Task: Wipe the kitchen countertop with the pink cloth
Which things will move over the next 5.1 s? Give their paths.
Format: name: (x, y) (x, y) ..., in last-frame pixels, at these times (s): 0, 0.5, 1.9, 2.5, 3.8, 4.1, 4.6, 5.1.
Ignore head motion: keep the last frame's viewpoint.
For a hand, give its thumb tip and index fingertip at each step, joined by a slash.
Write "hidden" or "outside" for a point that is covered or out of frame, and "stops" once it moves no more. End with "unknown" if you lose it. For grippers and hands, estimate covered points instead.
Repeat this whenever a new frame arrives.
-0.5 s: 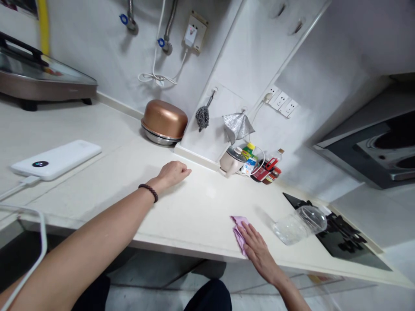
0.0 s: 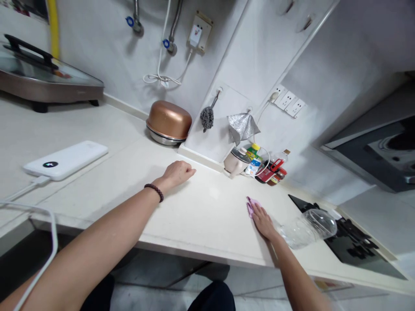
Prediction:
pink cloth: (252, 207) (195, 219) (224, 182) (216, 189) (199, 170) (188, 185) (169, 217) (176, 185)
left hand: (195, 171)/(185, 178) (193, 171)/(183, 178) (196, 173)/(185, 178) (194, 171)/(186, 179) (192, 164)/(187, 172) (189, 160)/(184, 169) (190, 163)/(185, 171) (187, 159)/(184, 167)
right hand: (254, 213)/(251, 204) (200, 232)/(192, 215) (226, 187)/(223, 181) (219, 196)/(214, 188) (200, 173)/(197, 168) (191, 193)/(184, 184) (175, 229)/(162, 218) (176, 181)/(171, 177)

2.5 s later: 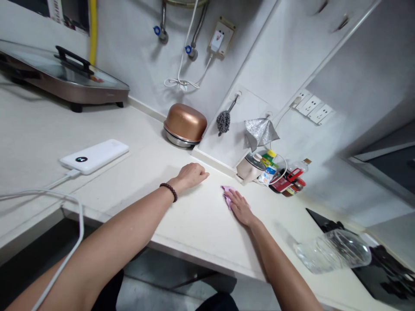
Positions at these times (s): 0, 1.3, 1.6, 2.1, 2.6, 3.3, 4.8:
pink cloth: (228, 195) (212, 174) (200, 189) (181, 220) (189, 187) (185, 168) (173, 162)
left hand: (208, 174)/(199, 182) (207, 168)/(200, 176) (203, 164)/(197, 172) (204, 166)/(198, 174) (201, 163)/(198, 170) (187, 172)/(187, 170) (191, 171)/(189, 164)
right hand: (231, 203)/(226, 193) (212, 177)/(209, 171) (203, 197)/(196, 187) (186, 232)/(174, 220) (189, 183)/(184, 178) (225, 187)/(223, 183) (217, 186)/(213, 184)

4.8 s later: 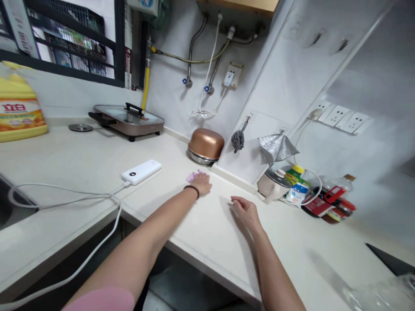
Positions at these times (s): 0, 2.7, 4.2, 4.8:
pink cloth: (195, 178) (203, 203) (302, 247) (291, 228)
white power bank: (142, 172) (142, 172) (235, 196) (240, 203)
left hand: (210, 186)/(208, 180) (223, 215)/(222, 199) (236, 207)/(231, 195) (256, 217)/(255, 205)

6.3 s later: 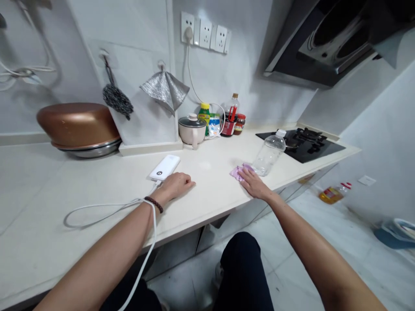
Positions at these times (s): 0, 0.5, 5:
left hand: (194, 183)/(188, 189) (200, 184)/(192, 188) (255, 175)/(250, 167)
right hand: (240, 181)/(236, 172) (237, 177)/(235, 170) (296, 175)/(299, 160)

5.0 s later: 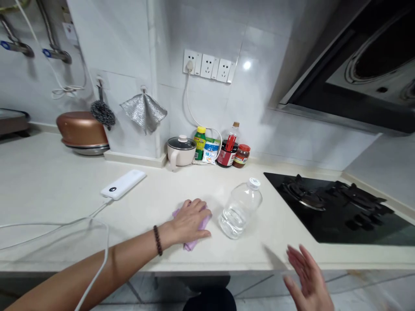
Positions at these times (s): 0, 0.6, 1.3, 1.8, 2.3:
pink cloth: (191, 225) (174, 203) (175, 202) (196, 201) (202, 202)
clear plastic bottle: (241, 208) (244, 196) (252, 193) (325, 210) hidden
left hand: (210, 233)/(211, 217) (198, 203)/(194, 203) (199, 204)/(198, 204) (215, 221)/(215, 224) (209, 210)/(212, 209)
right hand: (275, 266)/(295, 238) (238, 199)/(252, 179) (249, 200)/(259, 180) (316, 208)/(346, 207) unknown

